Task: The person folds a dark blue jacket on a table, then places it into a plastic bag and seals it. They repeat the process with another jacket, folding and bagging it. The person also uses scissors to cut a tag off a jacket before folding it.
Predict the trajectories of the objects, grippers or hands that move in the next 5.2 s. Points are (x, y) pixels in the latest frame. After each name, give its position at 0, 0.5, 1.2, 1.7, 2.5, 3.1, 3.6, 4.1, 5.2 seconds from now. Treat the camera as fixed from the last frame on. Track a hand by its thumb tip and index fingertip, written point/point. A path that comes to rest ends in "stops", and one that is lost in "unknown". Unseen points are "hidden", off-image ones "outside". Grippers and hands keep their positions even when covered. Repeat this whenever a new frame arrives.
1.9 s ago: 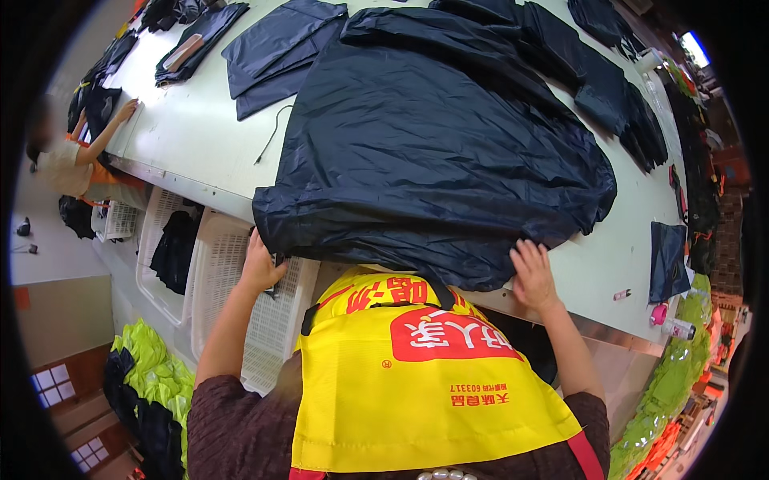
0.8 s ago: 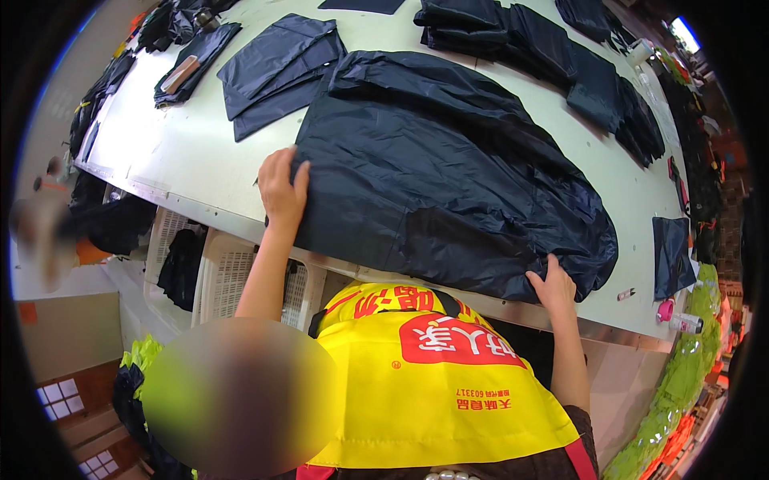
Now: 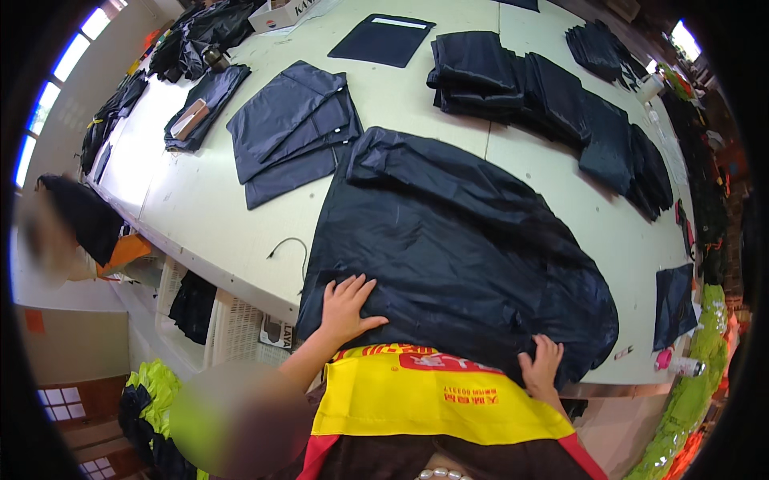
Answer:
dark blue hooded jacket: (457, 258) (466, 254) (469, 268) (499, 237) (478, 257) (448, 256) (446, 255) (428, 300) (451, 309)
left hand: (384, 318)/(373, 283) (378, 151)/(358, 138) (390, 138)/(376, 128) (430, 39)/(437, 42) (339, 214)/(336, 210) (348, 167)/(337, 170) (351, 185)/(327, 167) (303, 223)/(306, 217) (333, 287)/(306, 269)
right hand: (520, 355)/(536, 338) (586, 169)/(589, 174) (597, 214)/(593, 221) (614, 206)/(619, 206) (543, 261)/(550, 246) (542, 269)/(567, 246) (560, 244)/(559, 232) (574, 323)/(576, 312) (474, 361)/(478, 336)

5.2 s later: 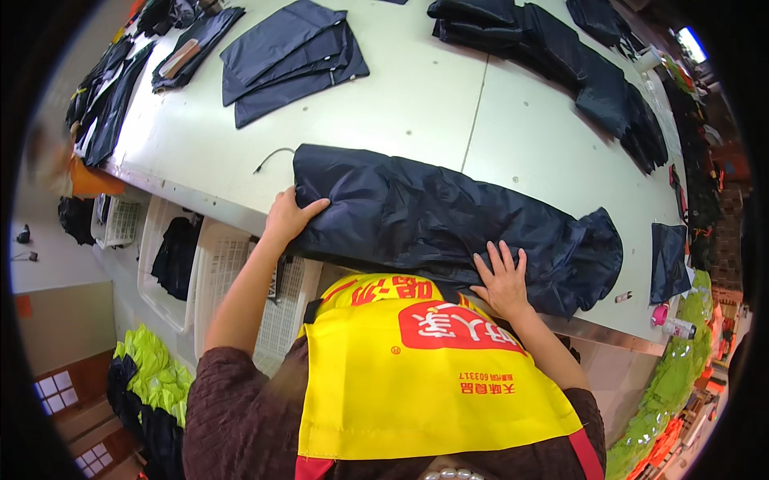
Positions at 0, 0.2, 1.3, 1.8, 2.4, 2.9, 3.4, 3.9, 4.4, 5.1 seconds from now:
dark blue hooded jacket: (451, 222) (460, 207) (480, 219) (440, 206) (457, 204) (552, 219) (554, 215) (527, 219) (488, 177) (438, 172)
folded dark blue trousers: (475, 7) (475, 7) (475, 7) outside (433, 8) (456, 168) (467, 183) (477, 191) hidden hidden
left hand: (323, 197)/(294, 184) (324, 185)/(297, 173) (411, 201)/(404, 188) (416, 215)/(406, 198) (421, 208)/(409, 190) (465, 239)/(459, 203) (476, 202)/(483, 162) (478, 207)/(482, 165) (468, 219)/(468, 189) (488, 210)/(496, 169)
right hand: (475, 286)/(479, 256) (481, 262)/(483, 230) (434, 49)/(420, 52) (460, 3)/(440, 17) (445, 27)/(448, 28) (517, 211)/(513, 197) (521, 220)/(524, 227) (643, 230)/(633, 221) (390, 200)/(409, 176) (519, 233)/(512, 224)

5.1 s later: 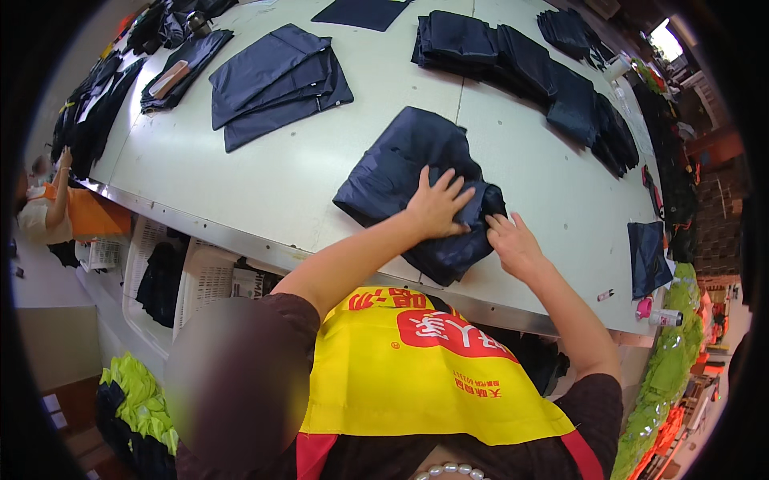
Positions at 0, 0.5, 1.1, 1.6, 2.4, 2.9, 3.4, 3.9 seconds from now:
dark blue hooded jacket: (418, 192) (425, 211) (440, 219) (441, 228) (526, 228) (521, 225) (512, 228) (476, 256)
dark blue zippered bag: (264, 66) (264, 66) (264, 66) (264, 66) (284, 68) (402, 187) (397, 197) (416, 166)
left hand: (467, 224)/(472, 185) (449, 271)/(466, 241) (414, 247)/(432, 237) (440, 263)/(438, 254) (301, 87)/(301, 86) (407, 242)/(406, 231) (422, 236)/(420, 229) (409, 208)/(406, 203)
right hand: (497, 242)/(490, 235) (447, 197)/(480, 170) (446, 205)/(462, 196) (447, 267)/(465, 234) (523, 224)/(530, 211) (521, 211)/(522, 201) (508, 222)/(515, 201) (468, 259)/(475, 229)

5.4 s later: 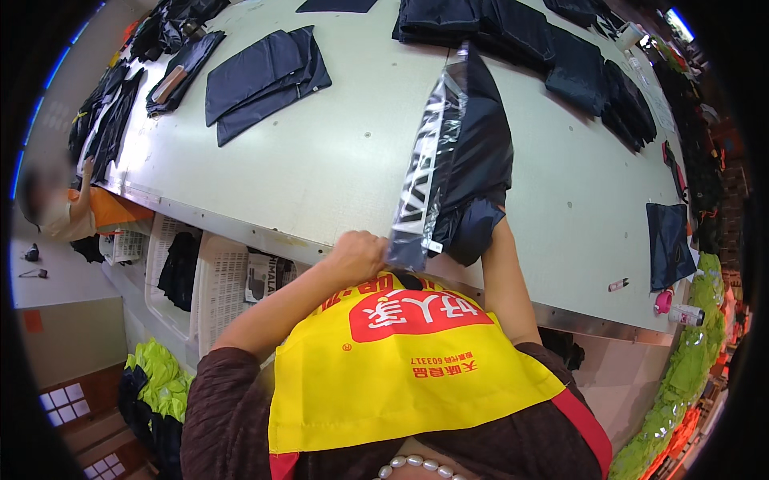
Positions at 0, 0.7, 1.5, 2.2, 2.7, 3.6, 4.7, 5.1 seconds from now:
dark blue hooded jacket: (471, 228) (483, 187) (422, 190) (438, 205) (444, 204) (458, 204) (441, 182) (435, 191)
dark blue zippered bag: (454, 150) (477, 130) (454, 138) (456, 138) (458, 134) (455, 118) (457, 137) (457, 148)
left hand: (387, 254)/(378, 250) (469, 227)/(467, 245) (458, 228)/(452, 227) (442, 165)/(447, 154) (451, 158)/(464, 148) (456, 170)/(467, 159) (424, 163)/(440, 147) (430, 232)/(438, 223)
right hand: (467, 172)/(462, 165) (488, 130)/(491, 128) (419, 194)/(438, 166) (454, 184)/(453, 179) (441, 153)/(443, 141) (458, 126)/(469, 112) (459, 191)/(453, 165) (470, 216)/(453, 169)

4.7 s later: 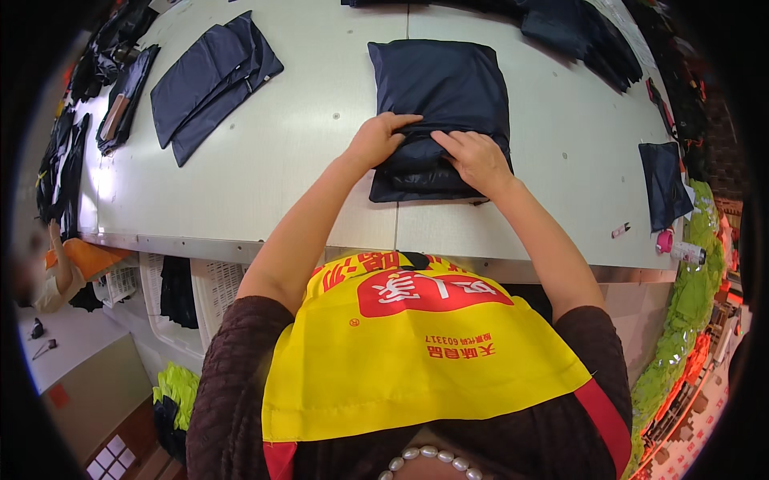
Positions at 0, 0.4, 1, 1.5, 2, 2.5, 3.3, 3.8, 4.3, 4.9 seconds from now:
dark blue hooded jacket: (427, 156) (422, 167) (410, 128) (395, 171) (395, 160) (379, 176) (420, 182) (402, 182) (414, 181) hidden
dark blue zippered bag: (441, 110) (442, 115) (448, 106) (424, 113) (412, 114) (407, 119) (400, 133) (396, 138) (401, 147) (401, 143)
left hand: (403, 137)/(418, 117) (423, 210)/(430, 200) (418, 175)/(409, 167) (388, 201)/(381, 194) (385, 197)/(374, 182) (368, 210)/(359, 201) (421, 219)/(412, 214) (450, 216)/(448, 207) (443, 219)/(444, 208) (422, 212)/(425, 204)
right hand: (448, 161)/(437, 136) (462, 184)/(437, 140) (459, 149)/(427, 105) (428, 183)/(404, 173) (425, 182)/(398, 178) (398, 189)/(374, 180) (461, 195)/(430, 174) (428, 179)/(424, 172) (480, 186)/(471, 171) (450, 196)/(443, 192)

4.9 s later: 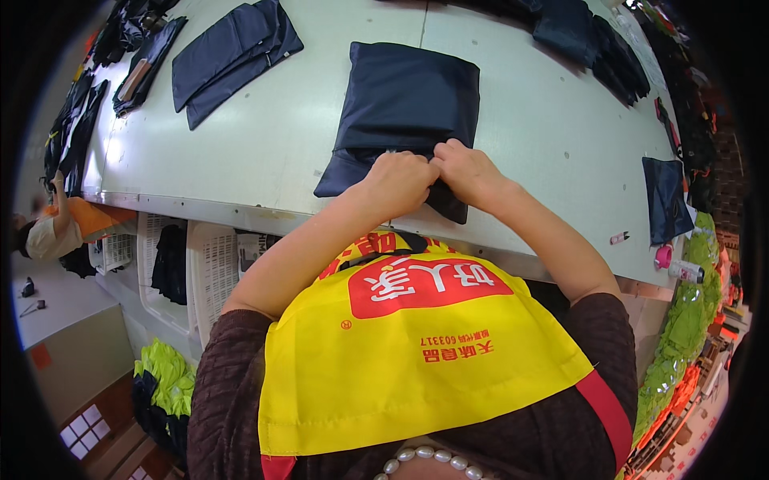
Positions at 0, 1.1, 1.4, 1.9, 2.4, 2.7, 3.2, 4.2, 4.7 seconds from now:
dark blue zippered bag: (405, 120) (407, 122) (410, 120) (404, 119) (407, 119) (406, 121) (413, 128) (409, 133) (414, 139)
left hand: (420, 187)/(423, 180) (434, 168)/(433, 163) (436, 165)/(434, 160) (433, 162)/(430, 157) (431, 160)/(428, 155) (430, 160)/(428, 157) (434, 172)/(432, 166) (350, 152)/(366, 158) (377, 168)/(369, 167)
right hand: (449, 177)/(442, 171) (450, 159)/(449, 153) (468, 161)/(476, 133) (469, 168)/(479, 175) (470, 169)/(475, 176) (474, 170)/(475, 168) (463, 168)/(459, 160) (406, 166)/(403, 155) (421, 180)/(421, 171)

